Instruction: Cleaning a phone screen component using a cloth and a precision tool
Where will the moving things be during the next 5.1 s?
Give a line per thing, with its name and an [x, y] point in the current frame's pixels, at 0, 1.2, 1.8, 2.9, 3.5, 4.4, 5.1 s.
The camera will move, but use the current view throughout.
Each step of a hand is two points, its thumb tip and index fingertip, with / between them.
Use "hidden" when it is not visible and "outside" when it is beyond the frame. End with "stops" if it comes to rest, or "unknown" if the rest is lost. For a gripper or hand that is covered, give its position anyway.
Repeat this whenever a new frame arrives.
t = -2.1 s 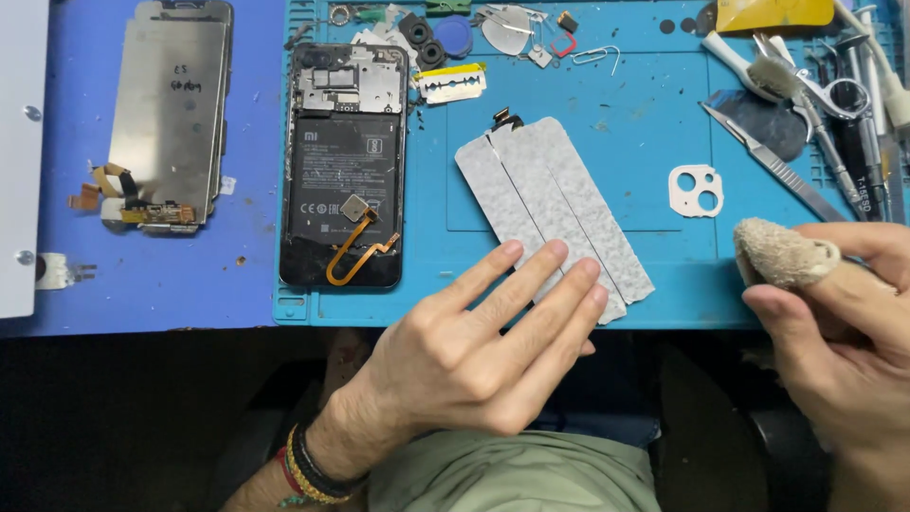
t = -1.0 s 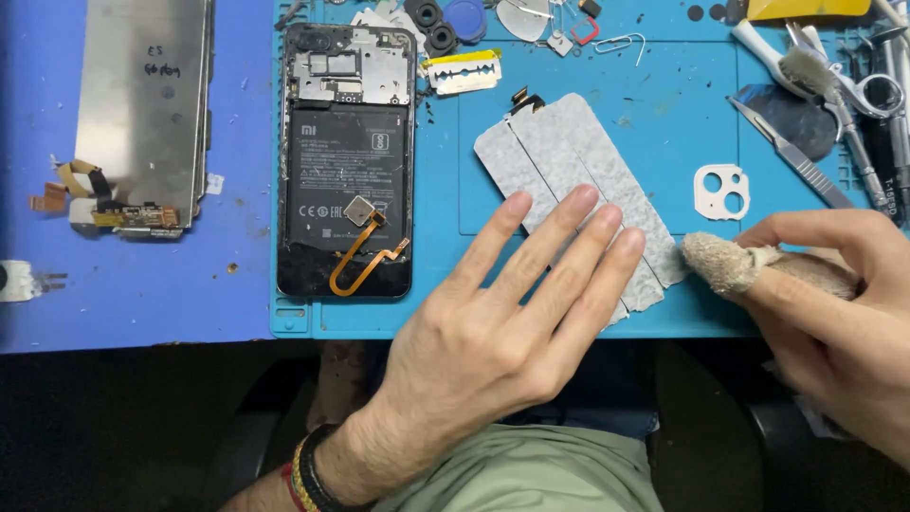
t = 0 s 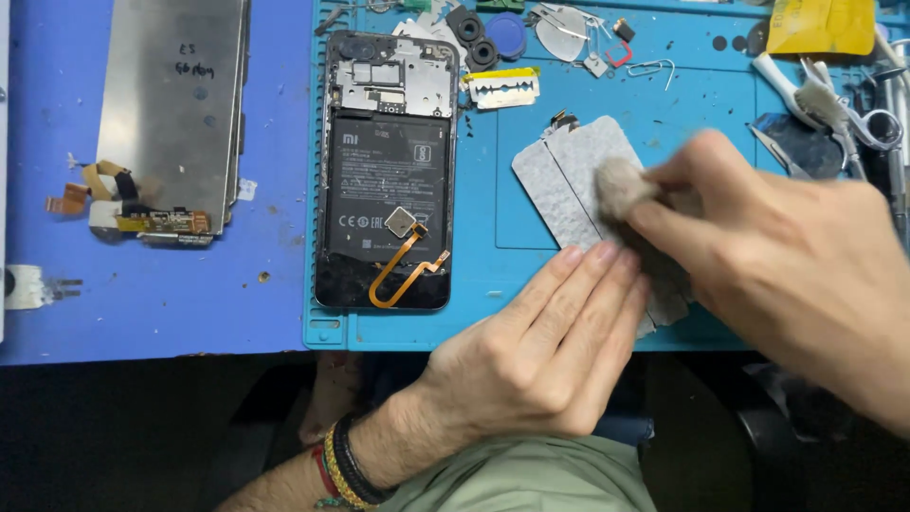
beige cleaning cloth: [628, 193] [626, 152] [693, 260] [648, 227] [635, 235] [608, 192] [603, 191]
left hand: [626, 335]/[644, 282] [623, 338]/[647, 282] [648, 331]/[668, 284] [668, 359]/[683, 306] [645, 327]/[672, 312] [656, 348]/[666, 331] [655, 356]/[665, 342]
right hand: [705, 217]/[655, 207] [691, 210]/[647, 171] [725, 294]/[712, 284] [688, 262]/[665, 250] [659, 293]/[641, 255] [672, 247]/[620, 222] [649, 250]/[616, 221]

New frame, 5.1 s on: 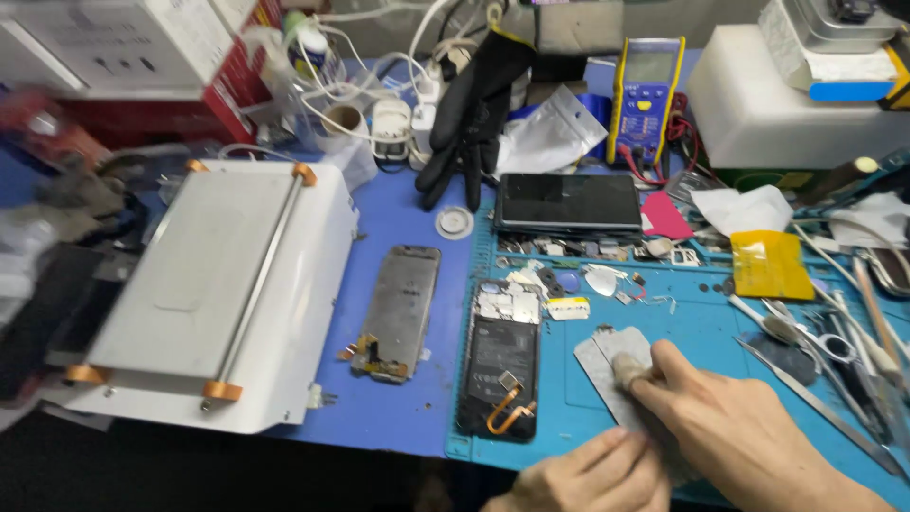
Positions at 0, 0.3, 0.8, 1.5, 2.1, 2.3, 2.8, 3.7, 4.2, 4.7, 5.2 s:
beige cleaning cloth: [630, 373] [634, 416] [605, 369] [599, 361] [625, 400] [626, 419] [610, 385] [623, 374] [612, 390] [584, 350] [625, 423]
left hand: [651, 478]/[660, 471] [638, 466]/[651, 447] [632, 460]/[660, 446] [636, 469]/[657, 457] [636, 468]/[648, 455] [636, 466]/[650, 457] [650, 465]/[654, 459] [636, 461]/[643, 461] [646, 463]/[645, 470] [647, 460]/[651, 460] [654, 459]/[660, 464]
right hand: [669, 418]/[641, 394] [652, 462]/[626, 410] [639, 424]/[614, 389] [643, 410]/[620, 389] [657, 433]/[631, 404] [657, 460]/[630, 424] [643, 426]/[611, 392] [662, 408]/[611, 371] [666, 421]/[621, 393] [616, 391]/[591, 361] [648, 452]/[623, 421]

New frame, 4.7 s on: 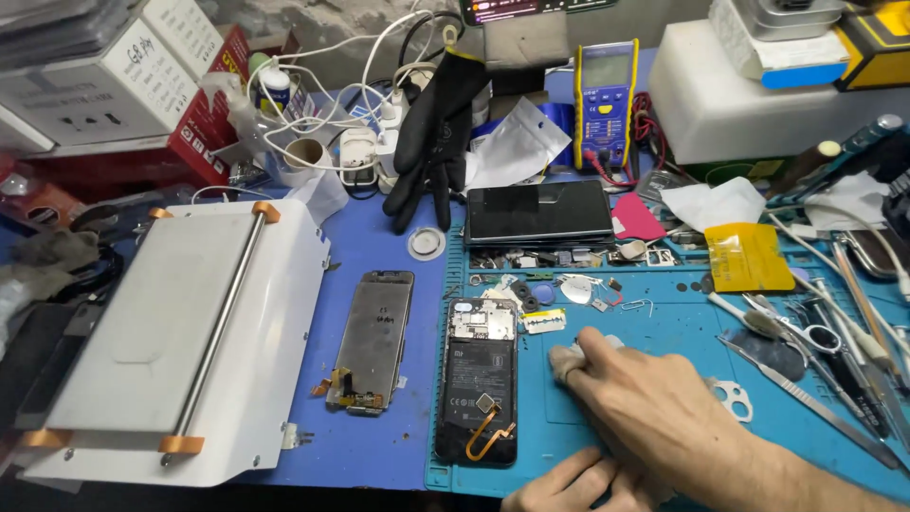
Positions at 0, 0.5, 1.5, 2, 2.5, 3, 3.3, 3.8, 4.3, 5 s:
beige cleaning cloth: [567, 363] [617, 436] [630, 421] [588, 396] [637, 439] [588, 391] [582, 380] [634, 457] [600, 394] [586, 382]
left hand: [637, 477]/[641, 477] [638, 479]/[647, 482] [633, 490]/[640, 503] [641, 486]/[638, 505] [643, 492]/[635, 497] [642, 499]/[640, 483] [640, 494]/[637, 490] [645, 492]/[632, 502] [636, 493]/[642, 489] [635, 511]/[647, 498]
right hand: [604, 403]/[575, 373] [642, 465]/[614, 433] [663, 448]/[636, 429] [640, 436]/[600, 410] [678, 458]/[630, 434] [644, 437]/[596, 403] [638, 434]/[601, 407] [665, 496]/[636, 456] [656, 439]/[619, 419] [637, 419]/[609, 409]

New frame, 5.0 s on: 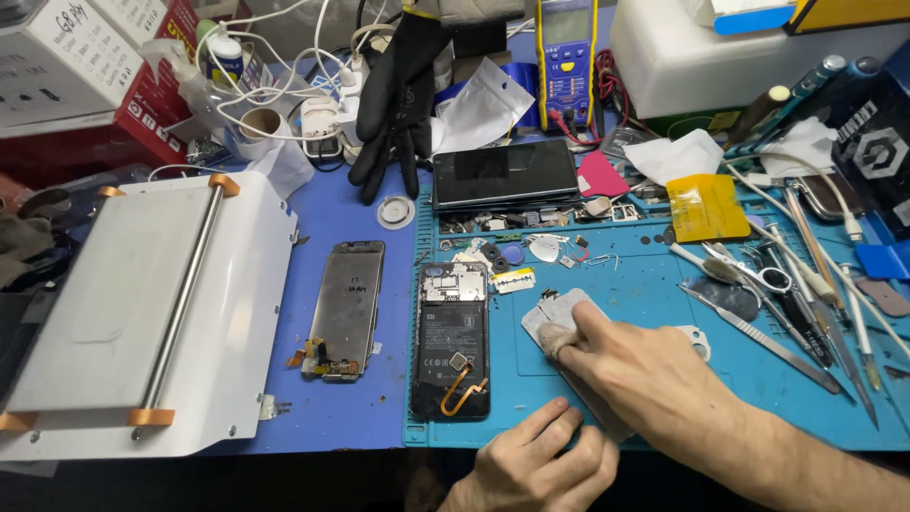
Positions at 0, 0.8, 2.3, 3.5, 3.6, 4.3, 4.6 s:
beige cleaning cloth: [557, 340] [574, 386] [561, 313] [621, 362] [588, 396] [628, 368] [642, 360]
left hand: [599, 452]/[612, 440] [603, 434]/[614, 433] [594, 436]/[599, 440] [608, 419]/[608, 433] [601, 415]/[605, 431] [597, 442]/[604, 440] [592, 426]/[589, 431]
right hand: [606, 371]/[579, 363] [603, 404]/[576, 385] [607, 353]/[572, 334] [662, 386]/[627, 378] [637, 406]/[625, 399] [666, 391]/[640, 387] [683, 381]/[643, 378]

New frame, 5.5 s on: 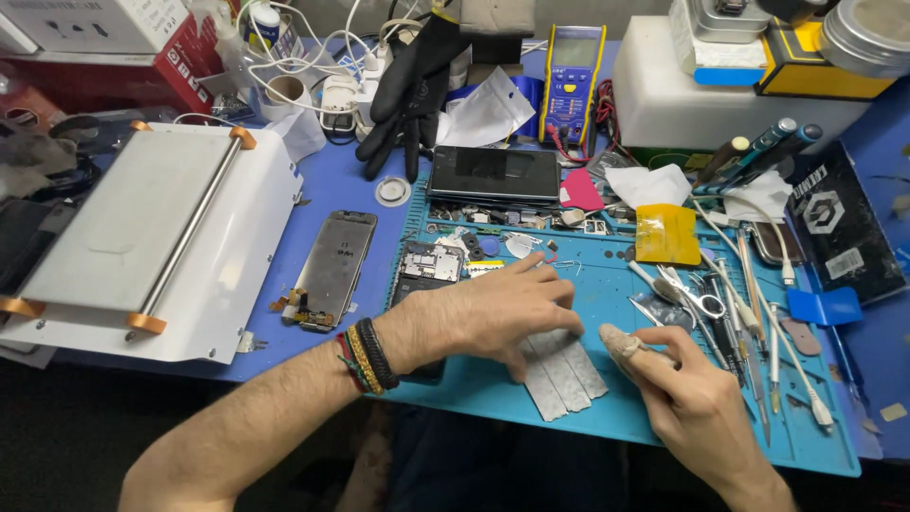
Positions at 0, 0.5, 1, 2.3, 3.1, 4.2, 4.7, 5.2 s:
grey taped phone screen panel: [552, 356] [552, 362] [550, 366] [545, 369] [544, 378] stops
beige cleaning cloth: [624, 346] [652, 325] [647, 325] [642, 331] [597, 366] [573, 327] [570, 393] [566, 358]
left hand: [519, 385]/[576, 337] [527, 346]/[537, 356] [545, 367]/[541, 332] [561, 455]/[569, 444] [554, 419]/[569, 401] [554, 423]/[561, 422] stops
right hand: [634, 366]/[609, 334] [653, 349]/[644, 325] [647, 350]/[638, 326] [643, 354]/[636, 335] [627, 386]/[593, 365] [601, 370]/[585, 354] [606, 408]/[581, 396] [602, 399]/[585, 389]

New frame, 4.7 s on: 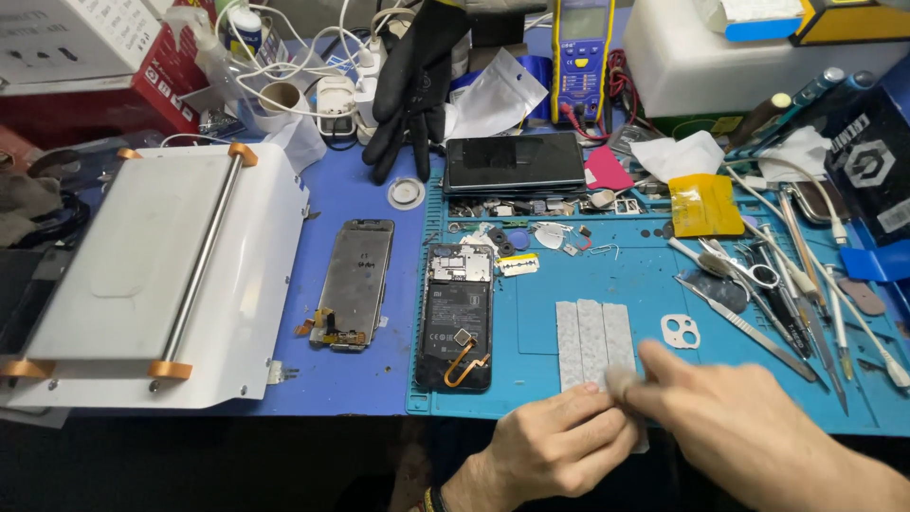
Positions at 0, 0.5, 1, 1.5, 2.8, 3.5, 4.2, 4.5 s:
beige cleaning cloth: [621, 381] [613, 346] [600, 324] [596, 386] [580, 385] [579, 302] [560, 375] [568, 344]
right hand: [664, 394]/[635, 384] [659, 384]/[638, 376] [643, 357]/[610, 335] [639, 404]/[619, 395] [606, 407]/[594, 398] [616, 351]/[583, 329] [598, 409]/[590, 404] [606, 389]/[583, 376]

